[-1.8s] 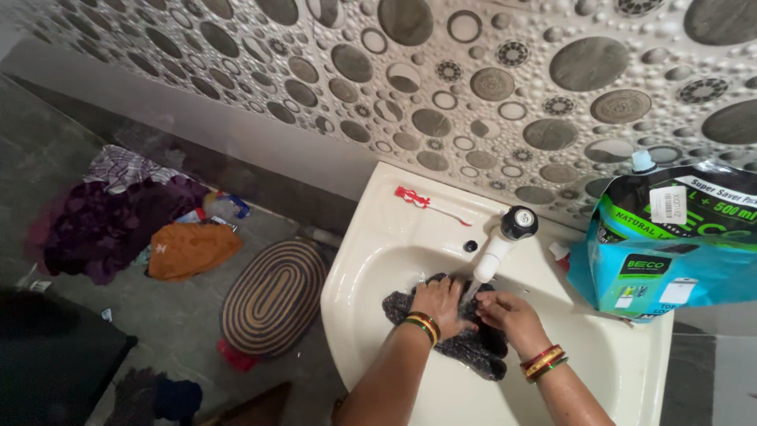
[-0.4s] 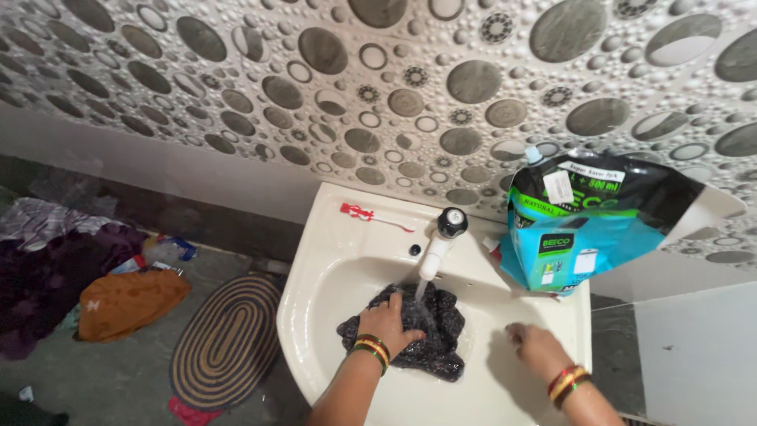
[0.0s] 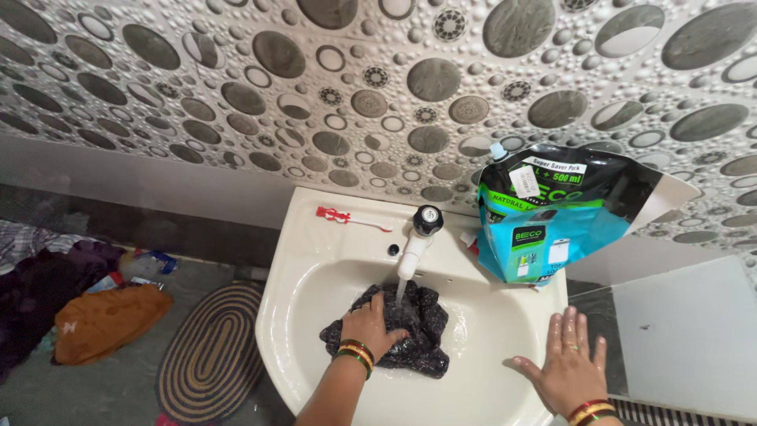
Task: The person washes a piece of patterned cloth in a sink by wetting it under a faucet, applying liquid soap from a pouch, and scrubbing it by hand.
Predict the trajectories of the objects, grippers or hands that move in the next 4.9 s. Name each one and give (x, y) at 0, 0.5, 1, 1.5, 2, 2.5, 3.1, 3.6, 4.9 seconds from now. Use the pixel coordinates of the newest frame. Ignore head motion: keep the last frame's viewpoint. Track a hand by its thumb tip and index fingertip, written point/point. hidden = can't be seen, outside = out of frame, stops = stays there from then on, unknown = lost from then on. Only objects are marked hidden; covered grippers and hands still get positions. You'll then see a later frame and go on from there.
dark patterned cloth: (400, 330) (398, 327) (398, 327) (397, 322) (388, 324) (390, 332) (392, 335) (394, 335) (393, 345)
left hand: (405, 335)/(377, 295) (403, 333)/(375, 295) (403, 334)/(375, 298) (405, 326)/(379, 295) (365, 304)/(356, 294) (389, 311)/(356, 279) (387, 383)/(373, 308) (382, 352)/(383, 320) (397, 350)/(396, 308)
right hand: (516, 357)/(559, 312) (520, 336)/(514, 301) (503, 309)/(537, 276) (423, 299)/(419, 289) (402, 294)/(416, 277) (414, 323)/(419, 291) (391, 336)/(411, 303) (393, 348)/(407, 299) (410, 313)/(404, 313)

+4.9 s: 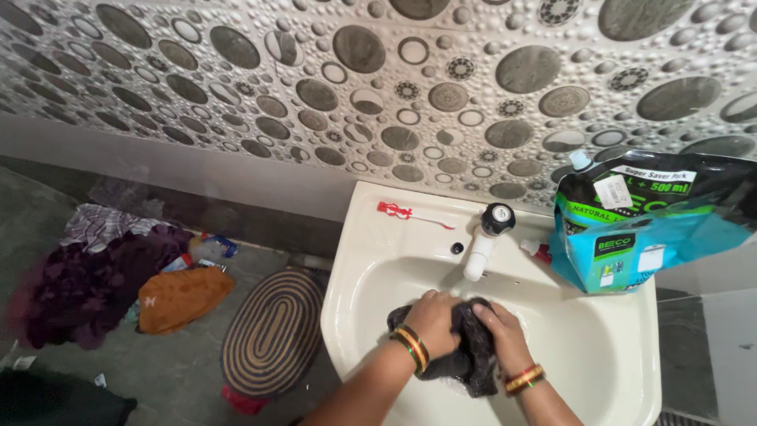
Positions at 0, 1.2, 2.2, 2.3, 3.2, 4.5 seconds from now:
dark patterned cloth: (459, 342) (458, 334) (443, 334) (447, 338) (449, 345) (440, 338)
left hand: (465, 348)/(462, 304) (460, 357)/(451, 312) (450, 365)/(436, 301) (459, 375)/(441, 302) (473, 331)/(454, 294) (457, 356)/(450, 305)
right hand: (477, 310)/(469, 309) (476, 315)/(482, 306) (455, 311)/(453, 309) (456, 319)/(464, 308) (472, 303)/(475, 302) (453, 339)/(463, 316)

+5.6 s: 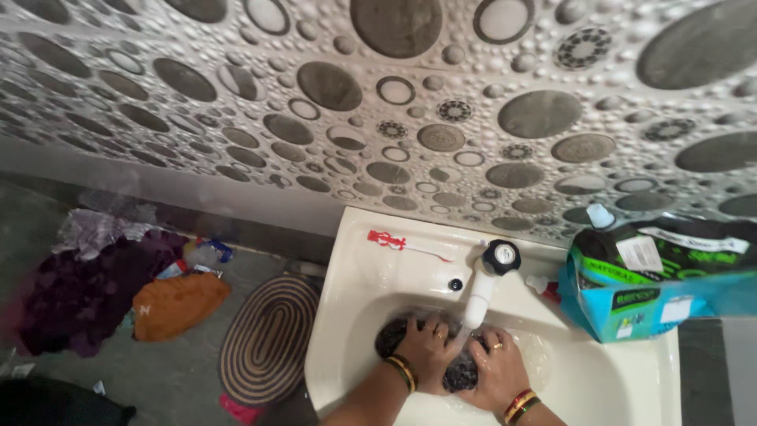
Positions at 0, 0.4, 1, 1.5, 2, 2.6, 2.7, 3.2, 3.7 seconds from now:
dark patterned cloth: (453, 357) (452, 346) (445, 340) (461, 332) (459, 329) (459, 326) (459, 331) (470, 370) (528, 341)
black faucet knob: (502, 256) (502, 256) (502, 256) (499, 251) (503, 232) (498, 229) (502, 229) (512, 231) (512, 231)
left hand: (452, 393)/(461, 334) (452, 382)/(455, 324) (461, 373)/(454, 315) (456, 366)/(453, 305) (455, 361)/(452, 302) (444, 365)/(454, 298) (442, 353)/(450, 303) (432, 368)/(443, 338) (527, 404)/(500, 335)
right hand: (455, 385)/(466, 332) (462, 373)/(472, 323) (458, 285)/(455, 285) (515, 265)/(486, 245) (487, 219)/(513, 210) (481, 219)/(509, 208) (484, 224)/(507, 202) (534, 354)/(553, 309) (544, 308)/(503, 286)

